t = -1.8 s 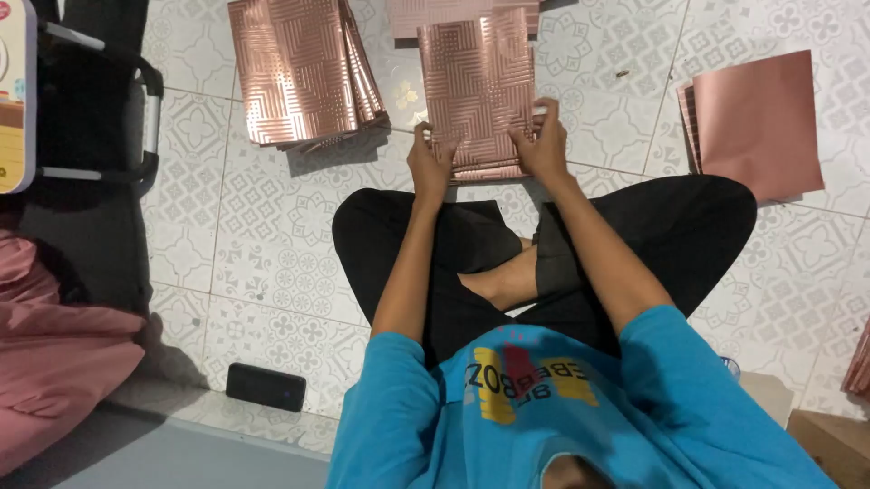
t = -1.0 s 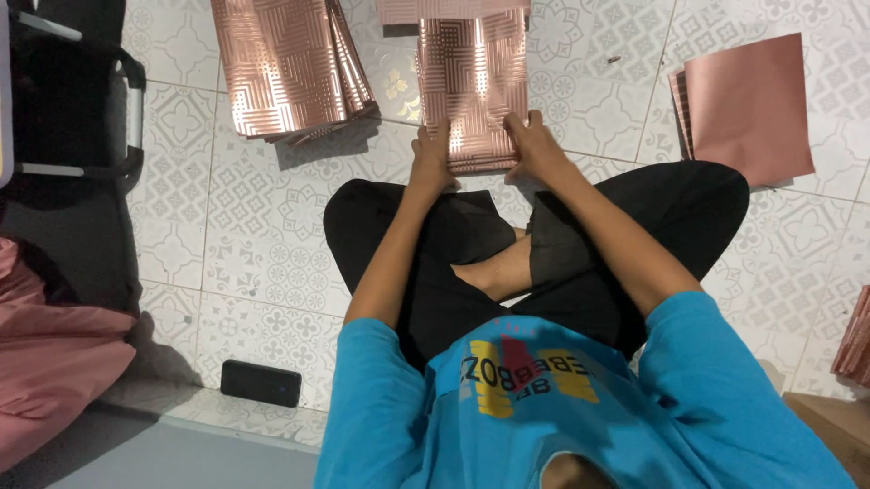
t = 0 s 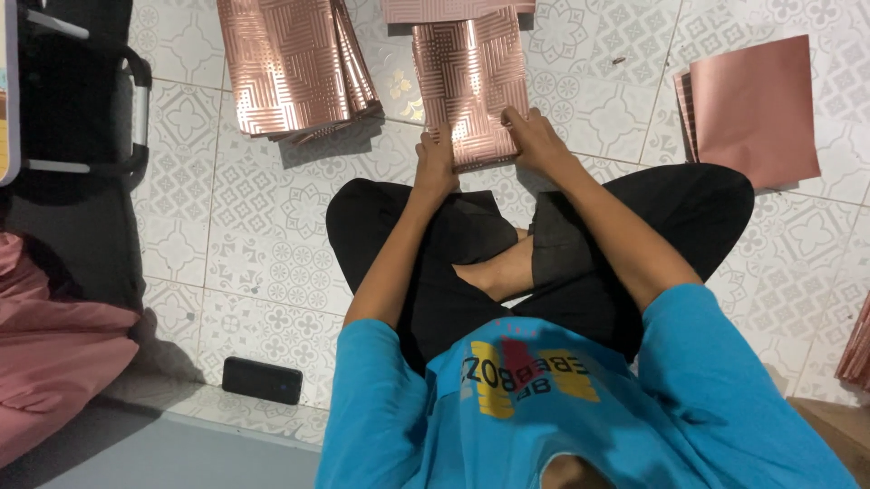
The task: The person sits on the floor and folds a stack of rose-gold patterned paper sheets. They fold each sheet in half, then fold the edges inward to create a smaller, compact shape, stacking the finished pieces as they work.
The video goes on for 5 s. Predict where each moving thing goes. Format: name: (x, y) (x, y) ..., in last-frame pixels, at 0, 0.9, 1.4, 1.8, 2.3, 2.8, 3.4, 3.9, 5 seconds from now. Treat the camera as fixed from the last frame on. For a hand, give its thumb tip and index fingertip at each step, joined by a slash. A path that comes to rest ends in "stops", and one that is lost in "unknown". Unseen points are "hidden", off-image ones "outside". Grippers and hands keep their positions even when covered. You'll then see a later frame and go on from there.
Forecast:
folded shiny rose-gold patterned sheet: (470, 87) (478, 86) (453, 45) outside outside outside (458, 84) stops
pink patterned sheet with striped side and end flaps: (455, 7) (455, 7) (455, 7) (455, 7) (455, 7) (455, 7) (455, 7) outside (488, 82)
left hand: (452, 176)/(446, 125) (473, 145)/(455, 126) (481, 124)/(478, 114) (472, 116)/(475, 87) (472, 111)/(472, 81) (474, 115)/(474, 82) (495, 130)/(495, 102) (481, 129)/(486, 115) (417, 146)/(421, 91)
right hand: (522, 160)/(504, 123) (498, 127)/(499, 114) (475, 118)/(483, 111) (474, 112)/(461, 84) (474, 108)/(464, 76) (476, 109)/(465, 77) (511, 0)/outside outside (552, 63)/(553, 33)

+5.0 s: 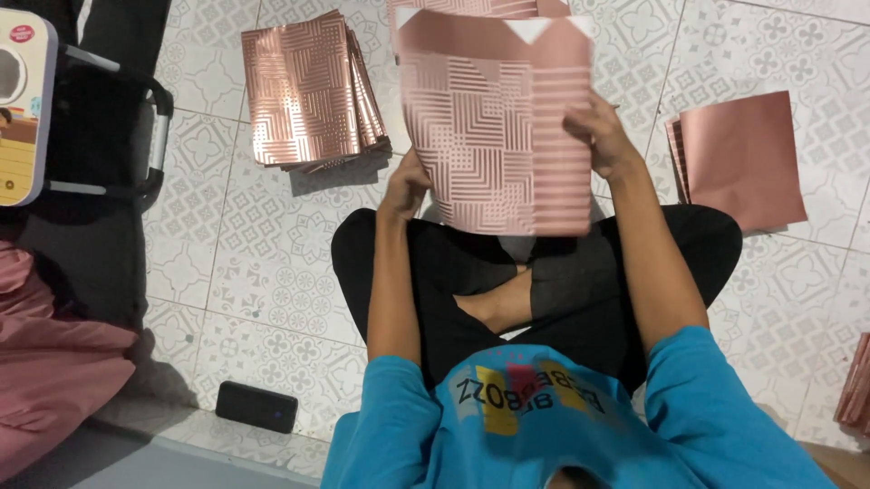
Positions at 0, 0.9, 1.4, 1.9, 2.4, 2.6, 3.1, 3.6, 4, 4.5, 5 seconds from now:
pink patterned sheet with striped side and end flaps: (498, 125) (493, 108) (486, 98) (489, 83) (504, 52) (501, 46) (489, 63) (486, 69) (490, 72) (489, 80) (497, 83)
left hand: (428, 181)/(433, 130) (426, 140)/(394, 116) (424, 143)/(406, 134) (407, 129)/(379, 107) (403, 105)/(393, 85) (423, 96)/(405, 94) (423, 112)/(411, 96) (435, 120)/(433, 115) (439, 126)/(442, 123) (479, 130)/(479, 118) (472, 124)/(484, 115)
right hand: (558, 111)/(559, 84) (588, 101)/(599, 82) (579, 98)/(583, 91) (588, 86)/(590, 80) (594, 64)/(621, 59) (592, 58)/(605, 59) (544, 112)/(556, 71) (542, 106)/(546, 95) (506, 126)/(506, 115) (502, 112)/(499, 117) (506, 116)/(500, 110)

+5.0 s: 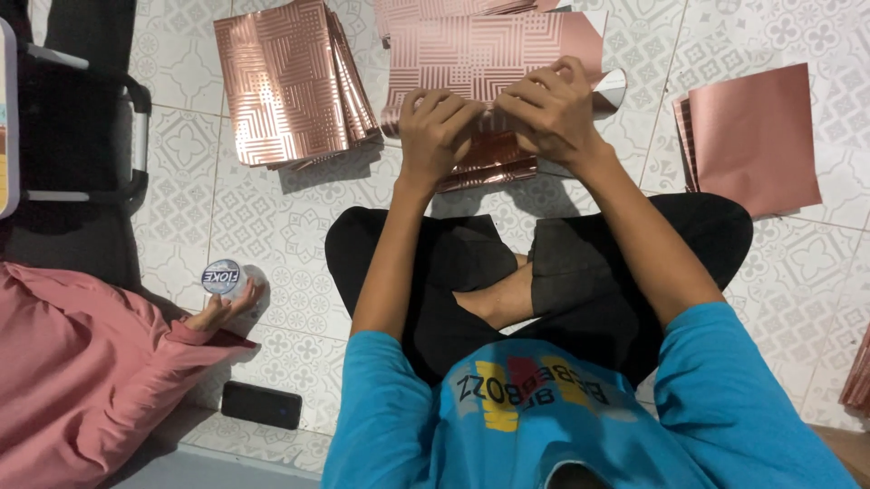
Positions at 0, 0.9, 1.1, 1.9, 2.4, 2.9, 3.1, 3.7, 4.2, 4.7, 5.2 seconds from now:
pink patterned sheet with striped side and end flaps: (495, 73) (498, 79) (508, 80) (534, 90) (573, 106) (573, 120) (504, 127) (501, 135) (476, 132) (463, 138) (443, 133)
left hand: (468, 116)/(481, 107) (477, 105)/(484, 107) (483, 108)/(483, 99) (462, 103)/(466, 98) (474, 128)/(473, 116) (458, 136)/(454, 137) (390, 134)/(388, 134) (383, 124)/(387, 128) (446, 132)/(461, 130) (464, 137)/(482, 130) (466, 116)/(461, 128)
right hand: (505, 107)/(498, 101) (502, 108)/(490, 100) (497, 107)/(502, 96) (523, 92)/(519, 90) (525, 104)/(521, 105) (490, 121)/(493, 107) (581, 75)/(581, 67) (525, 97)/(516, 100) (510, 118)/(499, 111) (518, 127)/(509, 119) (542, 118)/(550, 111)

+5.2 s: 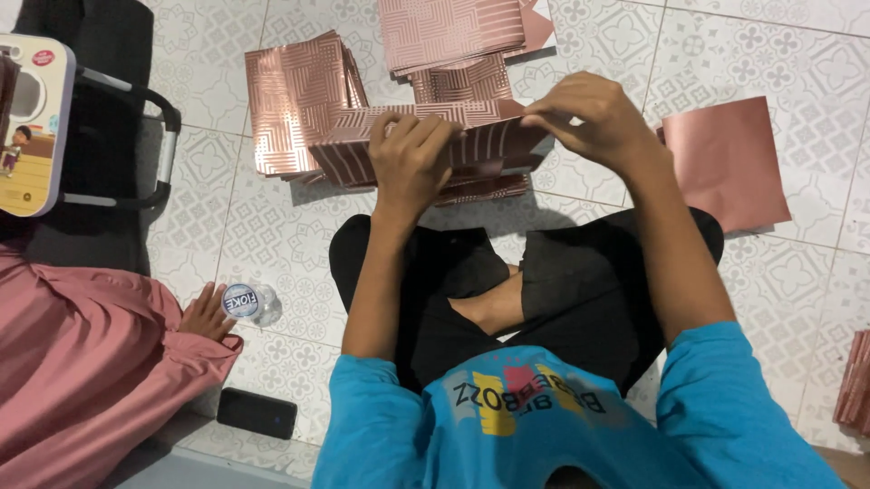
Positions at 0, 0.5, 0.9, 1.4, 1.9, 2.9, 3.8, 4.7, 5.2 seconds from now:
pink patterned sheet with striped side and end flaps: (438, 139) (445, 143) (451, 137) (481, 86) (487, 97) (481, 124) (480, 130) (484, 131) (490, 127)
left hand: (457, 124)/(453, 133) (455, 123)/(458, 129) (460, 110)/(463, 114) (427, 105)/(405, 95) (442, 124)/(427, 95) (452, 145)/(438, 130) (443, 173)/(460, 138) (501, 140)/(473, 112) (499, 137)/(469, 111)
right hand: (523, 128)/(529, 122) (528, 123)/(594, 123) (541, 114)/(537, 110) (474, 176)/(463, 170) (530, 98)/(587, 34) (507, 131)/(561, 96) (502, 134)/(557, 94) (515, 143)/(526, 116) (552, 120)/(548, 125)

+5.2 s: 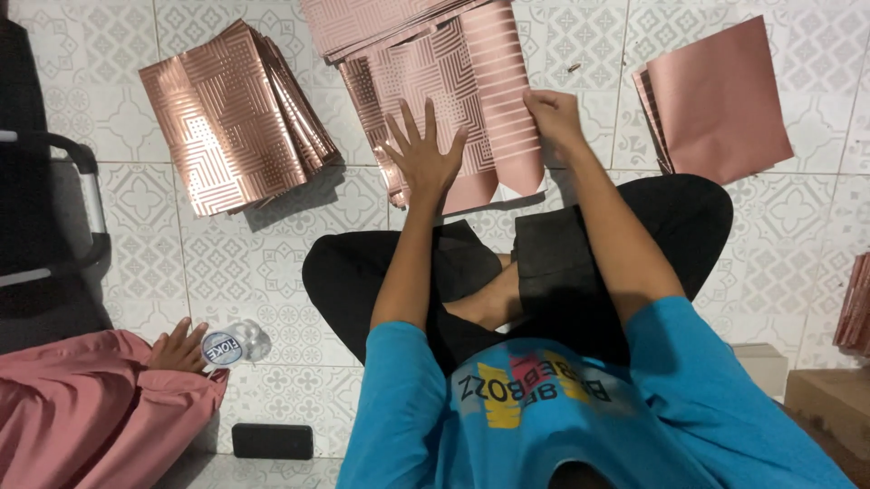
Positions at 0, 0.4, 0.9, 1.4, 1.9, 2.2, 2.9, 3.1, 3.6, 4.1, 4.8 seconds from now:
left hand: (467, 127)/(427, 98) (454, 126)/(406, 102) (390, 127)/(376, 113) (364, 118)/(350, 99) (383, 131)/(368, 111) (389, 126)/(368, 115) (422, 144)/(424, 125) (496, 124)/(446, 87) (507, 131)/(482, 96) stops
right hand: (524, 91)/(519, 95) (526, 92)/(527, 94) (540, 86)/(537, 87) (546, 91)/(549, 88) (561, 87)/(560, 79) (539, 78)/(537, 76) (525, 97)/(514, 85) (525, 95)/(516, 83) (518, 134)/(515, 101) (499, 81)/(508, 50) (511, 103)/(494, 69)

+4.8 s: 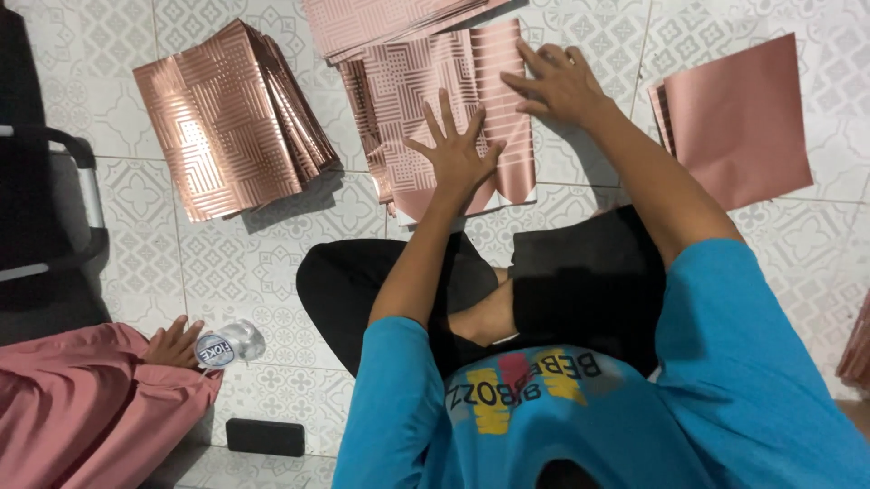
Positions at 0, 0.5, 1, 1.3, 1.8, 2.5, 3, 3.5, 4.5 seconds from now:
pink patterned sheet with striped side and end flaps: (450, 122) (448, 123) (452, 129) (447, 121) (440, 139) (418, 178) (410, 158) (409, 165) (429, 191)
left hand: (507, 139)/(484, 103) (510, 141)/(483, 105) (466, 129)/(429, 94) (416, 150)/(373, 129) (405, 143)/(393, 107) (365, 214)/(385, 196) (387, 199)/(394, 197) (364, 200)/(332, 169) (387, 213)/(414, 197)
right hand: (515, 109)/(499, 73) (528, 184)/(506, 141) (521, 181)/(519, 159) (511, 103)/(532, 93) (510, 114)/(510, 115) (456, 200)/(492, 147) (454, 184)/(483, 139) (479, 177)/(476, 156) (469, 201)/(521, 130)

